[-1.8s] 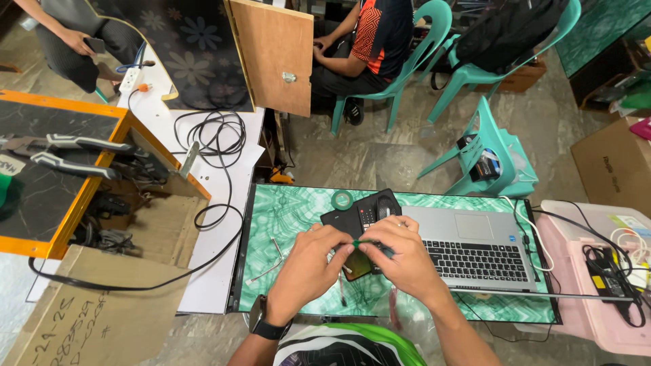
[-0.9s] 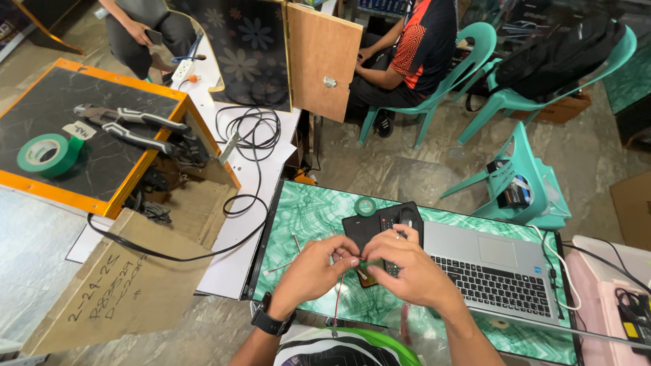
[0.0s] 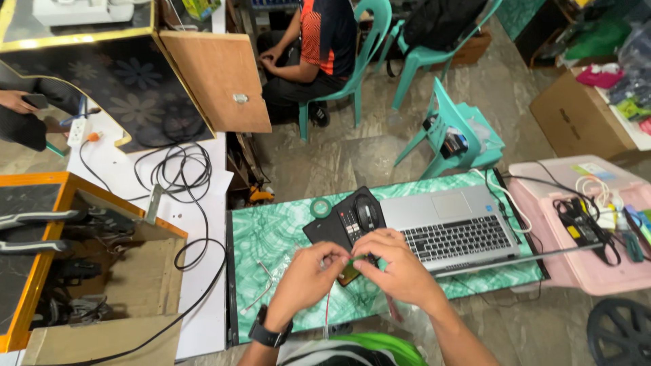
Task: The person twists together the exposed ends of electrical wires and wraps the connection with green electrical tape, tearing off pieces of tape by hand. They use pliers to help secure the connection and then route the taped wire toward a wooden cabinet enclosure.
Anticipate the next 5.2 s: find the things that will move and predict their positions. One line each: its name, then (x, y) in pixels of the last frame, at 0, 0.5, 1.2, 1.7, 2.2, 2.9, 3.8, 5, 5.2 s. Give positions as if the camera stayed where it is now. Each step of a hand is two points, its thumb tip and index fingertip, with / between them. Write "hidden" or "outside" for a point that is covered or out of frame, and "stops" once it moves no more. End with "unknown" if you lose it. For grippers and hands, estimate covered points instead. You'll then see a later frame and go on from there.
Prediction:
thin red and black wire with connector: (330, 295) (344, 290) (353, 295) (355, 299) (356, 307) (319, 314) (285, 287) (294, 331) (301, 321)
piece of green electrical tape: (351, 261) (365, 261) (409, 252) (387, 264) (382, 260) (338, 252) (292, 287) (310, 286) (316, 264)
left hand: (344, 262)/(345, 257) (363, 266)/(365, 260) (383, 273)/(387, 260) (376, 272)/(376, 267) (376, 274)/(373, 267) (335, 265)/(332, 262) (284, 289)/(286, 283) (303, 290)/(308, 290) (304, 290)/(303, 284)
right hand: (357, 267)/(359, 259) (372, 267)/(374, 262) (408, 260)/(405, 253) (385, 274)/(389, 268) (384, 269)/(384, 262) (346, 273)/(340, 264) (300, 288)/(295, 279) (319, 287)/(316, 282) (316, 272)/(316, 266)

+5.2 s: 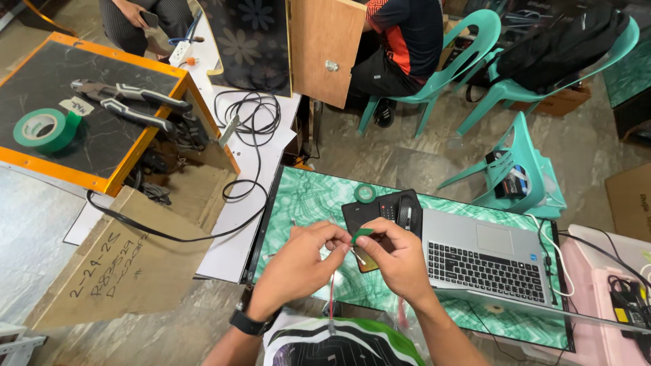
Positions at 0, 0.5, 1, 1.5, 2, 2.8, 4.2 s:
thin red and black wire with connector: (333, 279) (354, 247) (348, 263) (359, 245) (357, 243) (361, 246) (334, 227)
piece of green electrical tape: (361, 235) (366, 227) (370, 243) (374, 241) (365, 224) hidden (342, 229)
left hand: (348, 250)/(347, 246) (350, 243)/(349, 240) (356, 247)/(355, 243) (355, 248)/(351, 247) (356, 240)/(351, 239) (357, 251)/(354, 246) (334, 232)/(336, 226)
right hand: (360, 242)/(361, 237) (363, 237)/(360, 230) (368, 242)/(372, 239) (370, 243)/(374, 239) (366, 242)/(376, 230) (364, 248)/(367, 247) (347, 238)/(343, 216)

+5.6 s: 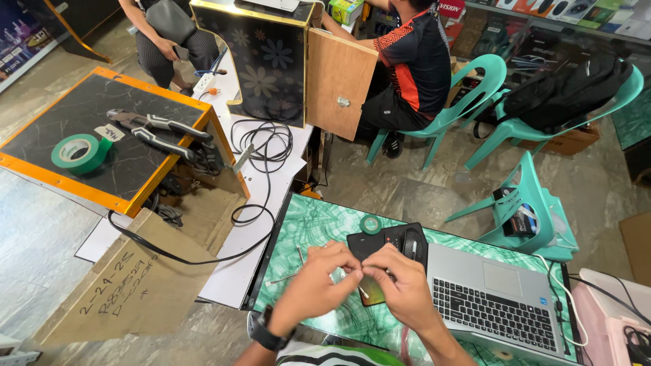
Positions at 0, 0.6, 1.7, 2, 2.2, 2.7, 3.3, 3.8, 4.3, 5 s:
thin red and black wire with connector: (360, 270) (361, 269) (326, 280) (327, 277) (314, 297) (318, 306) (319, 314) (313, 291) (322, 283) (331, 290)
piece of green electrical tape: hidden hidden (331, 286) (331, 273) (330, 264) (336, 271) (337, 286) hidden hidden hidden
left hand: (360, 278)/(357, 276) (360, 280)/(355, 279) (326, 283)/(319, 282) (327, 280)/(325, 277) (318, 265)/(316, 265) (328, 272)/(326, 271) (331, 288)/(330, 286) (308, 301)/(306, 301) (318, 297)/(312, 300) (335, 300)/(329, 297)
right hand: (368, 272)/(369, 267) (367, 265)/(361, 266) (333, 282)/(335, 286) (336, 278)/(344, 285) (341, 281)/(344, 247) (347, 285)/(344, 271) (341, 287)/(344, 281) (322, 293)/(322, 288) (333, 291)/(337, 284) (347, 297)/(340, 291)

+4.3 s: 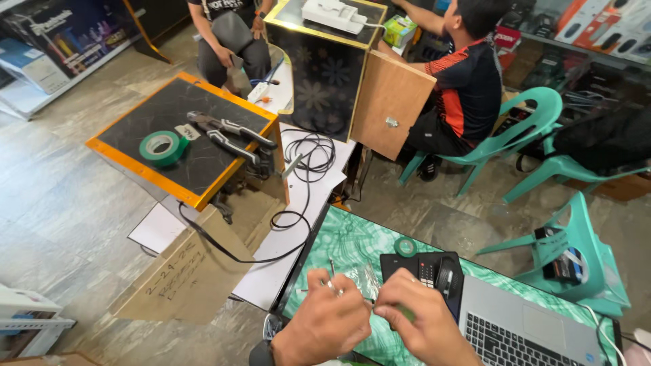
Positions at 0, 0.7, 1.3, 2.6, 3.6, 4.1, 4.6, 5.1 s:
thin red and black wire with connector: (370, 304) (375, 312) (381, 308) (373, 266) (342, 274) (277, 268) (259, 268) (248, 258)
piece of green electrical tape: hidden hidden hidden (393, 282) (369, 290) hidden hidden hidden
left hand: (365, 318)/(360, 320) (376, 323)/(370, 319) (377, 318)/(373, 314) (372, 279)/(377, 265) (337, 270)/(341, 273) (269, 270)/(274, 267) (259, 270)/(259, 272) (261, 255)/(256, 247)
right hand: (379, 314)/(385, 308) (393, 323)/(389, 316) (387, 310)/(390, 313) (395, 290)/(401, 284) (365, 295)/(370, 295) (312, 249)/(305, 245) (238, 190)/(238, 193) (271, 206)/(265, 198)

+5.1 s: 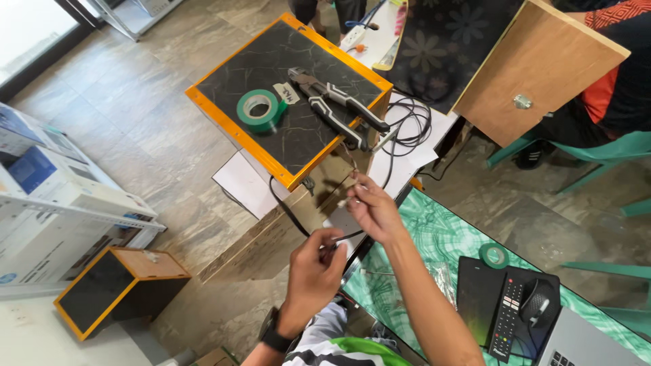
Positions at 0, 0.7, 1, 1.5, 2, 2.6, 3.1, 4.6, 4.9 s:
thin red and black wire with connector: (330, 245) hidden hidden hidden hidden hidden hidden (320, 325) (315, 261)
left hand: (344, 245)/(340, 234) (345, 231)/(352, 201) (321, 228)/(330, 193) (308, 231)/(319, 191) (307, 231)/(318, 190) (302, 202)/(310, 160) (302, 190)/(313, 141) (299, 253)/(303, 212) (311, 265)/(313, 239)
right hand: (358, 184)/(352, 173) (361, 198)/(358, 196) (329, 160)/(329, 154) (325, 159)/(319, 151) (319, 162)/(316, 155) (321, 162)/(315, 157) (319, 147)/(313, 139) (390, 167)/(381, 163) (386, 178)/(382, 172)

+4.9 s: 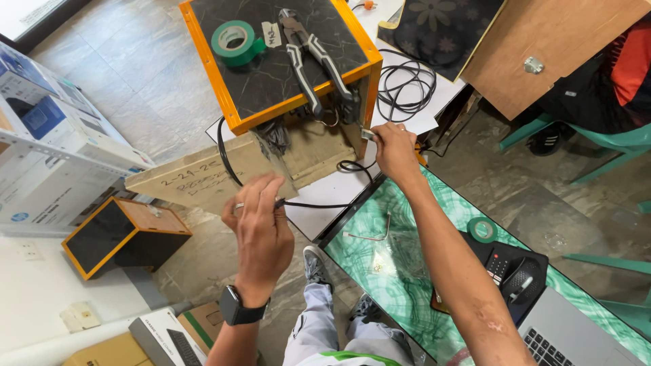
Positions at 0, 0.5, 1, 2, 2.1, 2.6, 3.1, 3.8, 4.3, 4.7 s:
thin red and black wire with connector: (280, 205) (315, 206) (327, 211) (332, 203) (334, 193) (351, 168) (347, 159) (335, 152) (320, 134) (317, 132)
left hand: (276, 209)/(279, 183) (312, 193)/(332, 180) (322, 187)/(352, 181) (332, 206)/(337, 210) (339, 206)/(340, 209) (331, 183)/(339, 181) (301, 110)/(295, 105) (298, 120)/(301, 115) (302, 118)/(305, 113) (301, 115)/(303, 109)
right hand: (374, 138)/(371, 131) (355, 204)/(352, 195) (343, 236)/(342, 225) (347, 199)/(342, 192) (336, 199)/(332, 195) (349, 171)/(342, 170) (342, 162)/(337, 163) (334, 154)/(330, 152) (321, 136)/(319, 134) (317, 130)/(314, 127)

